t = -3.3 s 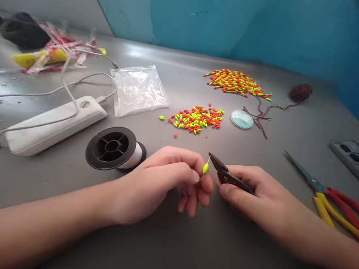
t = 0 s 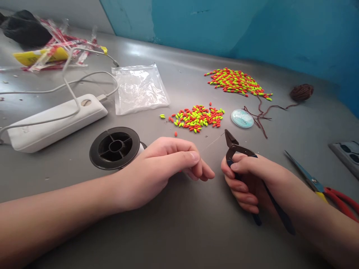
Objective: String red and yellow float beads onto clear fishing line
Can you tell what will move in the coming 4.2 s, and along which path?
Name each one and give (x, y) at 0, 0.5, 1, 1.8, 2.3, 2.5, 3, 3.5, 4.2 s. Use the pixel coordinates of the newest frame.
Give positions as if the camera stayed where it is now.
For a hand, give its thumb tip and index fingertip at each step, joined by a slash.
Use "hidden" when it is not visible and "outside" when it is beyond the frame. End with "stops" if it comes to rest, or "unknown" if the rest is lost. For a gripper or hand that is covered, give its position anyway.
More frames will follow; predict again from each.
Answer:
dark pliers with blue handles: (238, 152) (240, 149) (240, 147) (231, 161) stops
thin threading needle: (219, 137) (223, 137) (219, 142) (214, 150) stops
black spool of fishing line: (117, 149) (117, 149) (117, 149) (111, 149) (109, 147) stops
clear fishing line: (206, 147) (209, 146) hidden hidden hidden hidden hidden (206, 167) (207, 168)
left hand: (206, 155)/(201, 181) (203, 159)/(206, 176) (195, 158)/(199, 170) (183, 147)/(197, 141) (173, 140)/(189, 126) (174, 141)/(190, 136) (173, 147)/(192, 137) (178, 148)/(199, 141) (195, 142)/(197, 135)
right hand: (223, 163)/(233, 177) (227, 158)/(234, 173) (227, 157)/(234, 173) (218, 175)/(234, 188) (217, 174)/(234, 186) (219, 177)/(234, 188) (217, 175)/(234, 187) (218, 177)/(234, 188) (220, 179)/(234, 190)

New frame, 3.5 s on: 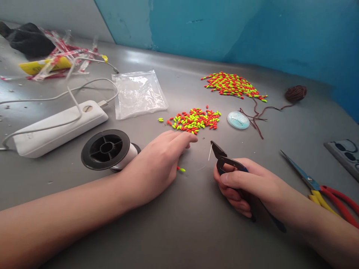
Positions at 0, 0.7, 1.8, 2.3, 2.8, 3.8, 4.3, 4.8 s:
dark pliers with blue handles: (227, 161) (226, 162) (226, 162) (227, 162) (226, 162) (225, 171) stops
thin threading needle: (210, 152) (210, 153) (210, 153) (210, 153) (210, 152) (207, 164) stops
clear fishing line: (203, 168) (204, 169) (203, 169) hidden hidden (201, 184) (200, 190) (200, 190)
red float bead: hidden (191, 145) (193, 144) (193, 142) (194, 142) (191, 136) (195, 141) (199, 144)
left hand: (176, 150)/(196, 143) (191, 144)/(194, 137) (196, 138)/(193, 150) (196, 142)/(195, 143) (197, 140)/(194, 145) (199, 133)/(195, 140) (201, 139)/(201, 143) (204, 142)/(201, 150)
right hand: (215, 177)/(231, 188) (216, 180)/(230, 189) (215, 177)/(229, 188) (215, 178)/(231, 188) (214, 177)/(228, 188) (213, 182)/(228, 196) (211, 185)/(228, 196) (213, 186)/(230, 197)

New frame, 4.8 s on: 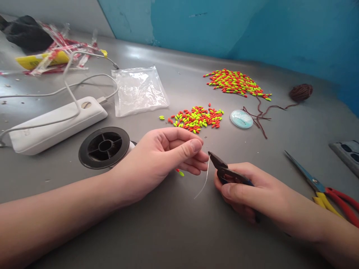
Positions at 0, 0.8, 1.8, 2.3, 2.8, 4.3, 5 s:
thin threading needle: (208, 166) (207, 167) (209, 165) (210, 164) (210, 163) (208, 166) (210, 156)
clear fishing line: (201, 191) (200, 193) (202, 188) (203, 184) (203, 182) (201, 188) (204, 169)
yellow float bead: (182, 173) (182, 173) (182, 173) (182, 173) (182, 173) (182, 173) (181, 183)
red float bead: (202, 143) (206, 151) (208, 154) (208, 155) (209, 156) (202, 153) hidden
left hand: (208, 141)/(204, 149) (211, 151)/(206, 157) (218, 157)/(207, 162) (217, 165)/(208, 166) (217, 162)/(208, 167) (209, 149)/(205, 156) (211, 158)/(213, 165)

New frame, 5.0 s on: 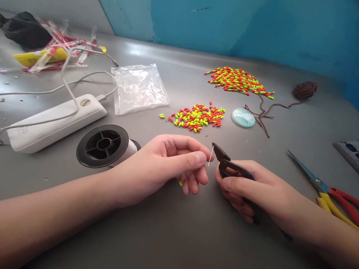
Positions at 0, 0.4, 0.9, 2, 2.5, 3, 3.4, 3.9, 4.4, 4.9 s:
left hand: (212, 157)/(214, 164) (214, 164)/(218, 174) (213, 164)/(212, 174) (215, 167)/(214, 179) (212, 162)/(211, 172) (213, 164)/(211, 174) (216, 169)/(212, 179) (221, 170)/(213, 178) (216, 167)/(212, 177) (210, 160)/(212, 163)
right hand: (218, 180)/(231, 195) (217, 180)/(223, 195) (216, 180)/(232, 196) (217, 182)/(231, 198) (218, 183)/(228, 196) (217, 183)/(232, 198) (217, 183)/(229, 198) (218, 183)/(229, 199) (217, 183)/(229, 198) (217, 182)/(231, 197)

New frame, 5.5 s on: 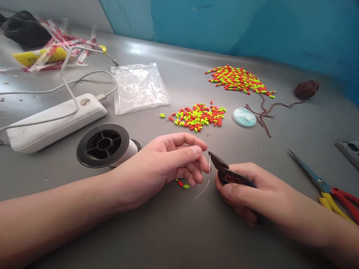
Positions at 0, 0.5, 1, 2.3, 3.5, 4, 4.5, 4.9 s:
dark pliers with blue handles: (227, 175) (226, 177) (225, 182) stops
thin threading needle: (210, 164) (208, 165) (204, 166) (205, 171) stops
clear fishing line: (204, 191) (201, 197) (198, 206) stops
red float bead: (202, 152) (203, 149) (203, 154) (208, 158) stops
right hand: (215, 186)/(233, 204) (212, 194)/(235, 206) (219, 193)/(245, 205) (218, 197)/(234, 205) (215, 197)/(236, 204) (215, 199)/(229, 205) (215, 200)/(232, 203) (214, 199)/(229, 203)

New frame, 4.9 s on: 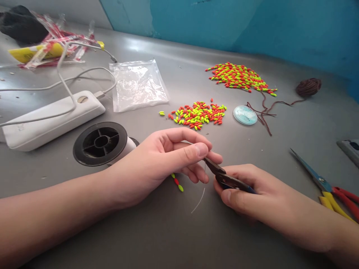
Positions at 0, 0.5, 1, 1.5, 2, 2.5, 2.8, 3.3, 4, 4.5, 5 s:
clear fishing line: (199, 203) (194, 199) (189, 196) stops
red float bead: (208, 153) (207, 154) (207, 155) (207, 155) (207, 154) (207, 154) (207, 154) (207, 155) (204, 157) stops
right hand: (214, 198)/(229, 202) (216, 198)/(235, 202) (216, 199)/(236, 204) (216, 196)/(235, 204) (215, 197)/(236, 204) (215, 199)/(236, 204) (215, 199)/(236, 204) (214, 200)/(228, 204) (212, 201)/(232, 206) (213, 200)/(234, 206) (213, 198)/(235, 204)

